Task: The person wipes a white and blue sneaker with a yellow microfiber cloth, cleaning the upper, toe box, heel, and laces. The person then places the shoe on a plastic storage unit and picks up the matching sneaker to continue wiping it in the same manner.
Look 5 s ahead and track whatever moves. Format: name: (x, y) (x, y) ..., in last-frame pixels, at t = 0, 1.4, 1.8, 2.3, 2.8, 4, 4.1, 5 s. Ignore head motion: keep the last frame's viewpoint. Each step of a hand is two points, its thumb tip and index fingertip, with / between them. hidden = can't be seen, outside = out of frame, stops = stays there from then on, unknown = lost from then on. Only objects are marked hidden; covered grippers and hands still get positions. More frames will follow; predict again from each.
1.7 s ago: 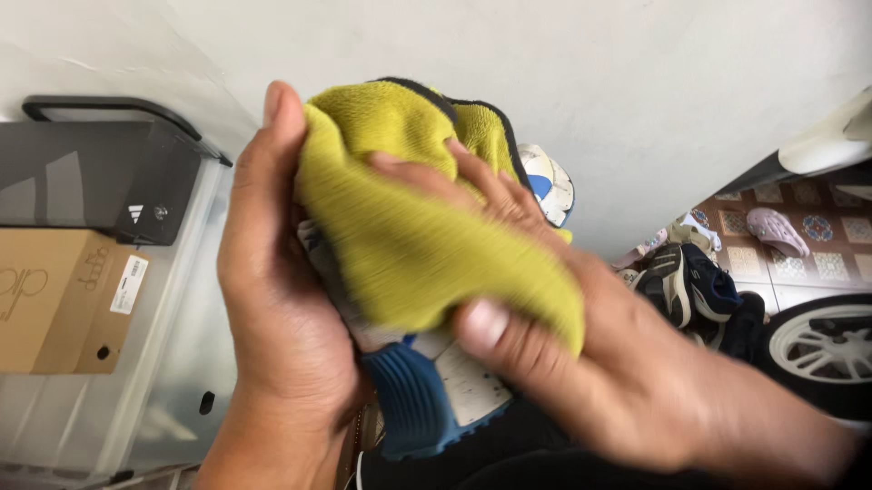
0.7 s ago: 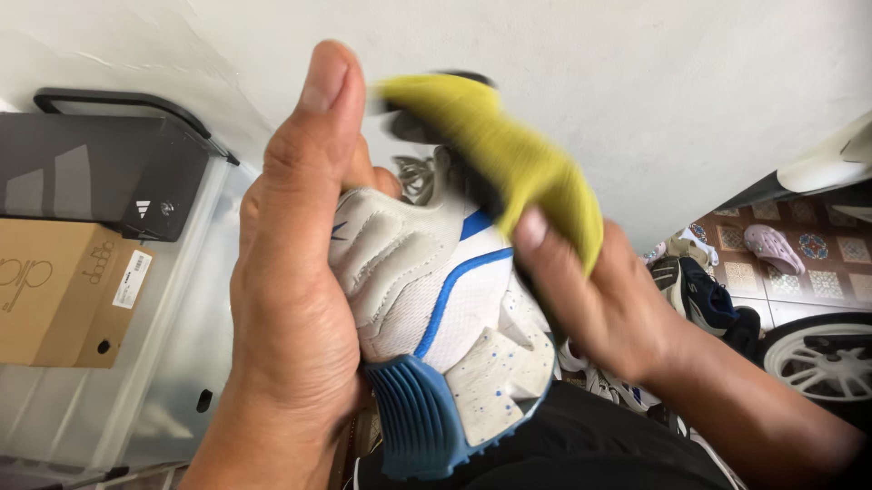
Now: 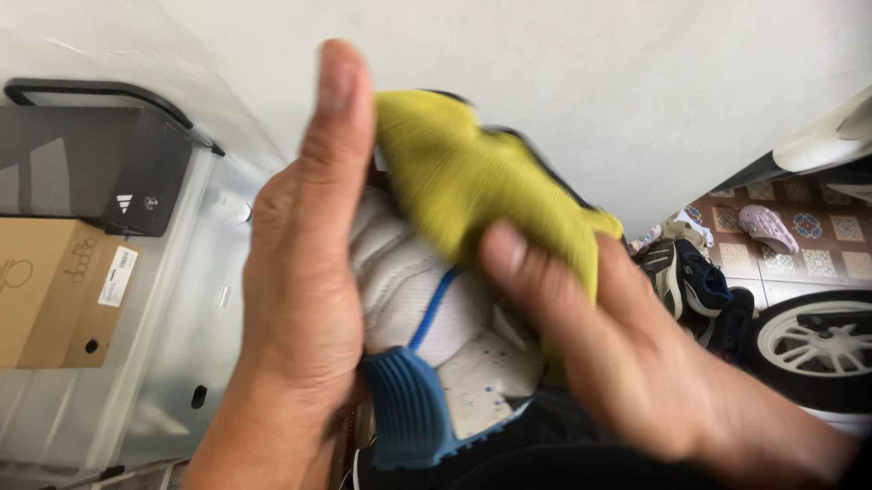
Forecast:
white and blue sneaker: (436, 293) (439, 296) (438, 297) (491, 300) (523, 246) (504, 256) (503, 261) (536, 245)
yellow microfiber cloth: (484, 191) (466, 195) (477, 209) (583, 227) (669, 146) (578, 142) (536, 151) (534, 187)
left hand: (331, 78)/(349, 242) (344, 89)/(363, 234) (333, 79)/(363, 237) (435, 154)/(407, 282) (465, 191)/(440, 264) (474, 177)/(456, 142) (475, 179)/(454, 135) (483, 158)/(445, 127)
right hand: (525, 224)/(518, 264) (509, 233)/(468, 256) (534, 247)/(510, 274) (587, 190)/(534, 217) (573, 181)/(594, 155) (537, 189)/(563, 114) (510, 214)/(520, 131) (554, 207)/(518, 174)

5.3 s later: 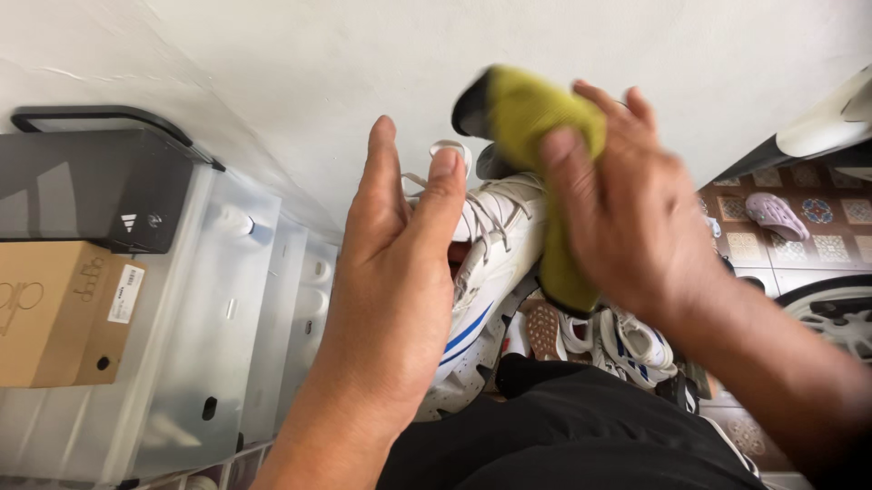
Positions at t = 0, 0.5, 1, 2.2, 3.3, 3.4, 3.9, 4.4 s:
white and blue sneaker: (501, 252) (488, 270) (469, 260) (481, 256) (477, 268) (478, 268) (468, 272) (480, 260)
yellow microfiber cloth: (545, 157) (494, 203) (423, 196) (517, 162) (547, 139) (546, 132) (517, 167) (485, 184)
left hand: (443, 147)/(411, 135) (405, 159)/(428, 176) (341, 145)/(382, 130) (357, 143)/(406, 134) (332, 162)/(444, 177) (334, 156)/(459, 193) (335, 148)/(449, 193) (327, 150)/(438, 164)
right hand: (576, 158)/(554, 163) (498, 233)/(494, 202) (483, 233)/(481, 220) (515, 231)/(511, 211) (556, 168)/(550, 130) (545, 187)/(536, 148) (494, 247)/(471, 200) (478, 227)/(446, 187)

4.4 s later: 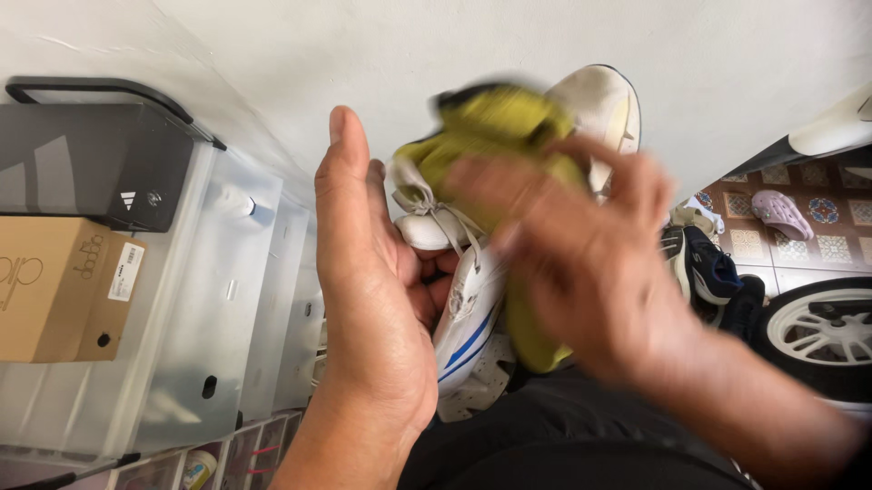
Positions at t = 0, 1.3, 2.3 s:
yellow microfiber cloth: (504, 163) (511, 122) (513, 164)
left hand: (338, 121)/(453, 142) (353, 141)/(413, 140) (483, 205)/(344, 112)
right hand: (496, 209)/(462, 166) (552, 117)/(546, 150) (531, 172)/(524, 180)

